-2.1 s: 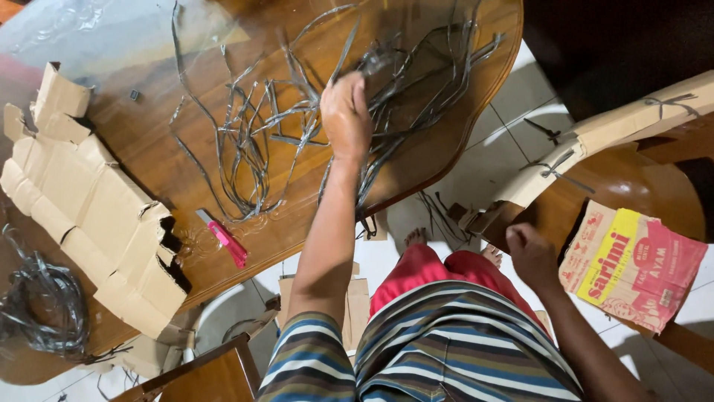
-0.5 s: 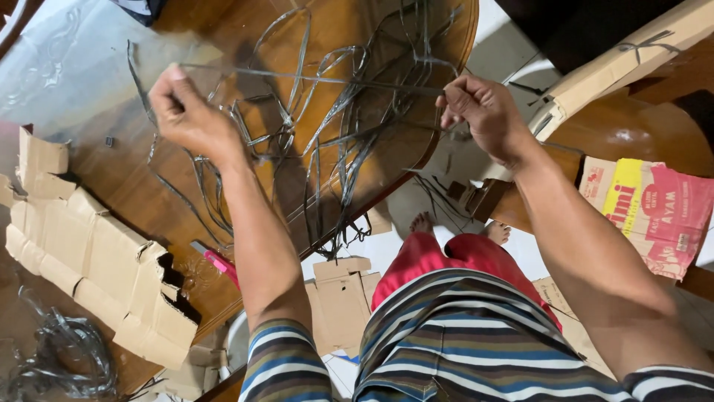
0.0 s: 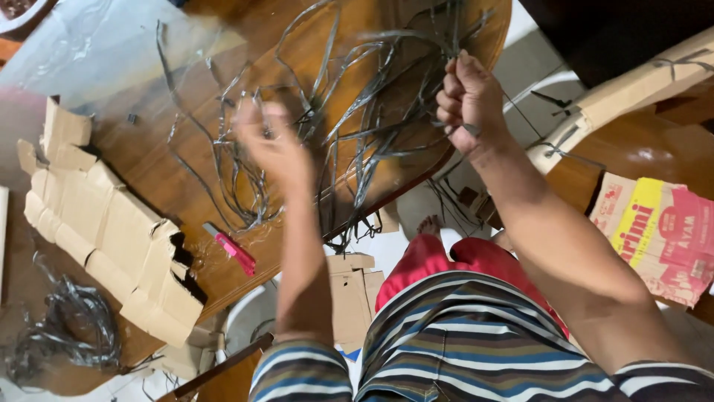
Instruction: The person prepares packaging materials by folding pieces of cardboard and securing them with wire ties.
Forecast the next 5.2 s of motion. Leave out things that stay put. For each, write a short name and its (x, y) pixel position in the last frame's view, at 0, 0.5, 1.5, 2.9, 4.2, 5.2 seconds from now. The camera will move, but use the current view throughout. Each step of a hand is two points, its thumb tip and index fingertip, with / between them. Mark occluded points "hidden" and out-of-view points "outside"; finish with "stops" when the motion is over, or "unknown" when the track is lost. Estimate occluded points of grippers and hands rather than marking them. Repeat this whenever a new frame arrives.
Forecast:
gray plastic tie strand: (396, 36) (389, 128) (535, 153) (558, 257) outside outside
red and yellow Sarimi cardboard piece: (656, 237) (656, 237) (656, 237) (641, 233) outside outside
left hand: (278, 111)/(258, 102) (354, 133)/(361, 132) (485, 157)/(475, 166) (594, 268)/(595, 280) outside outside
right hand: (462, 53)/(453, 73) (444, 57)/(433, 69) (600, 147)/(599, 162) (561, 251)/(555, 249) outside outside

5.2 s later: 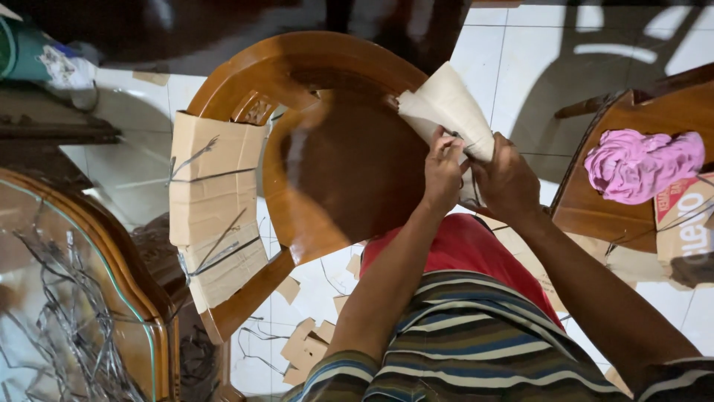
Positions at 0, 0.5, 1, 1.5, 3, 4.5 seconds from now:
gray plastic tie strand: (469, 170) (468, 173) (466, 151) (460, 158) (487, 163) (461, 154)
red and yellow Sarimi cardboard piece: (454, 121) (452, 120) (465, 126) (461, 120) (468, 134) (446, 131)
left hand: (462, 143)/(460, 141) (489, 143)/(483, 140) (489, 140)/(482, 138) (482, 144)/(480, 144) (442, 127)/(461, 129) (445, 167)/(441, 163)
right hand: (471, 165)/(492, 138) (473, 157)/(477, 126) (503, 152)/(503, 132) (476, 147)/(474, 126) (523, 172)/(527, 169) (477, 151)/(497, 118)

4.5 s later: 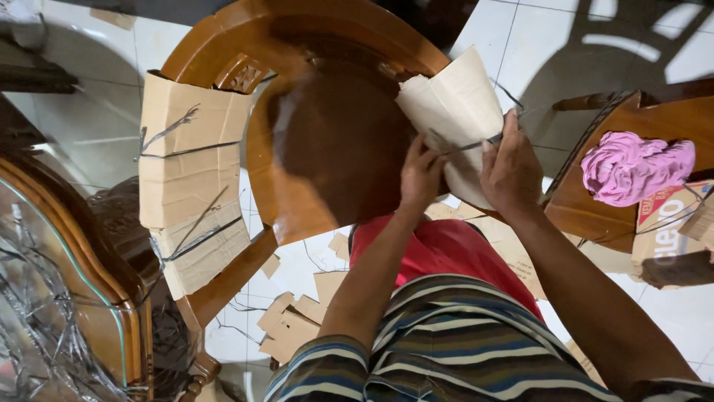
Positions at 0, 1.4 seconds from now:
left hand: (448, 157)/(444, 152) (384, 172)/(384, 166)

